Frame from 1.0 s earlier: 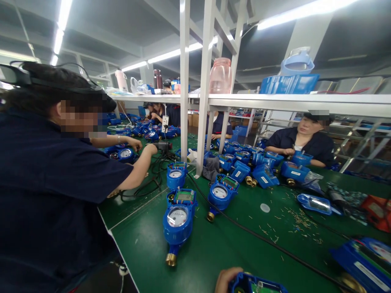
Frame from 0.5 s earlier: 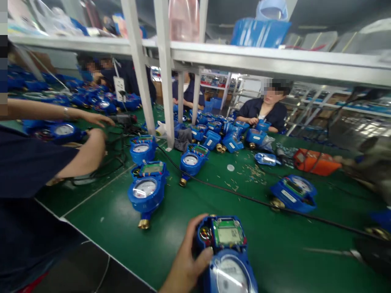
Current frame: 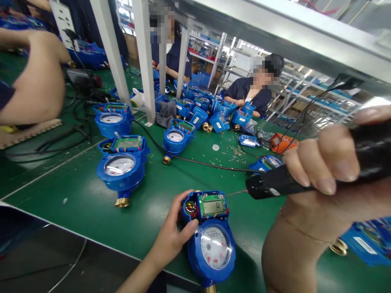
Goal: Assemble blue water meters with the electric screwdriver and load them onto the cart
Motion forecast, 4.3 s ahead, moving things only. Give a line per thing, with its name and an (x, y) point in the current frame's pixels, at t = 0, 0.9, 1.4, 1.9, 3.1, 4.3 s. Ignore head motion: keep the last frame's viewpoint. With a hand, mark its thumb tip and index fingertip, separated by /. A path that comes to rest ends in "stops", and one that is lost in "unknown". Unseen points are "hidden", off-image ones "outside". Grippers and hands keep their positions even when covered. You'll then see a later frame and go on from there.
blue water meter with lit display: (209, 234) (210, 234) (205, 202) hidden (207, 234) (207, 233)
black electric screwdriver: hidden (245, 129) (251, 121) (252, 133) hidden hidden

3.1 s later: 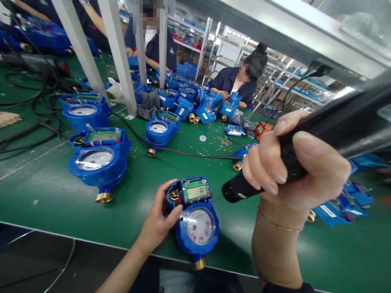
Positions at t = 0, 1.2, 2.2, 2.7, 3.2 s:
black electric screwdriver: hidden hidden (225, 171) (220, 175) (220, 179)
left hand: (181, 204)/(175, 182) (182, 204)/(176, 182) (199, 196)/(195, 178) (185, 205)/(182, 181) (133, 208)/(135, 192)

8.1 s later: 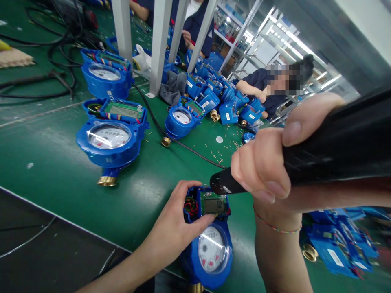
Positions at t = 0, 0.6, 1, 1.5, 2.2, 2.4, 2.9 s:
blue water meter with lit display: (208, 234) (208, 234) (209, 235) (212, 236) (217, 236) (215, 236) (214, 236)
black electric screwdriver: hidden (337, 113) (226, 176) (221, 180) (223, 186) stops
left hand: (211, 211)/(201, 187) (209, 213)/(201, 188) (211, 208)/(200, 185) (218, 212)/(203, 186) (222, 212)/(202, 186) (218, 210)/(202, 186) (213, 213)/(200, 186)

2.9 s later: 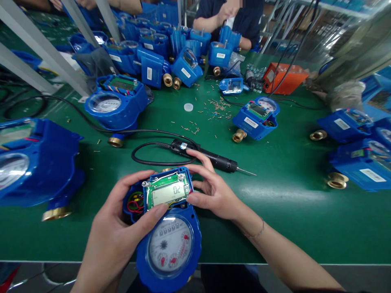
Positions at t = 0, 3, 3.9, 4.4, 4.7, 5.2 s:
blue water meter with lit display: (166, 228) (171, 220) (248, 242) (285, 210) (298, 214) (295, 210)
left hand: (165, 201)/(149, 174) (99, 214)/(119, 195) (239, 243)/(212, 189) (280, 203)/(252, 173) (247, 179)/(239, 166) (258, 116)/(246, 110)
right hand: (185, 203)/(181, 171) (185, 211)/(191, 191) (277, 256)/(254, 225) (350, 201)/(314, 183) (357, 184)/(319, 173) (326, 176)/(309, 173)

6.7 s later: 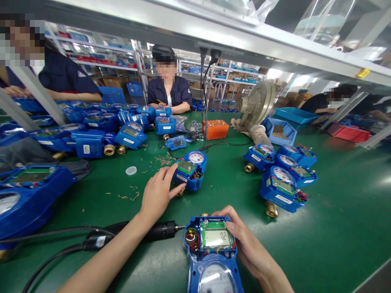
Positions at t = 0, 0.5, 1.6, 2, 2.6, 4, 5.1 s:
blue water meter with lit display: (211, 259) (212, 270) (213, 271) (213, 271) (212, 267) outside outside
blue water meter with unlit display: (191, 171) (191, 171) (191, 171) (191, 171) (191, 171) (190, 170) (233, 255)
left hand: (184, 183)/(177, 165) (184, 183)/(176, 165) (183, 184)/(176, 165) (183, 184)/(176, 165) (183, 183)/(176, 165) (199, 185)/(175, 156) (231, 281)/(231, 265)
right hand: (226, 219)/(221, 220) (225, 220)/(219, 219) (225, 221)/(220, 220) (224, 221)/(219, 220) (224, 220)/(220, 220) outside/(253, 287) outside/(297, 278)

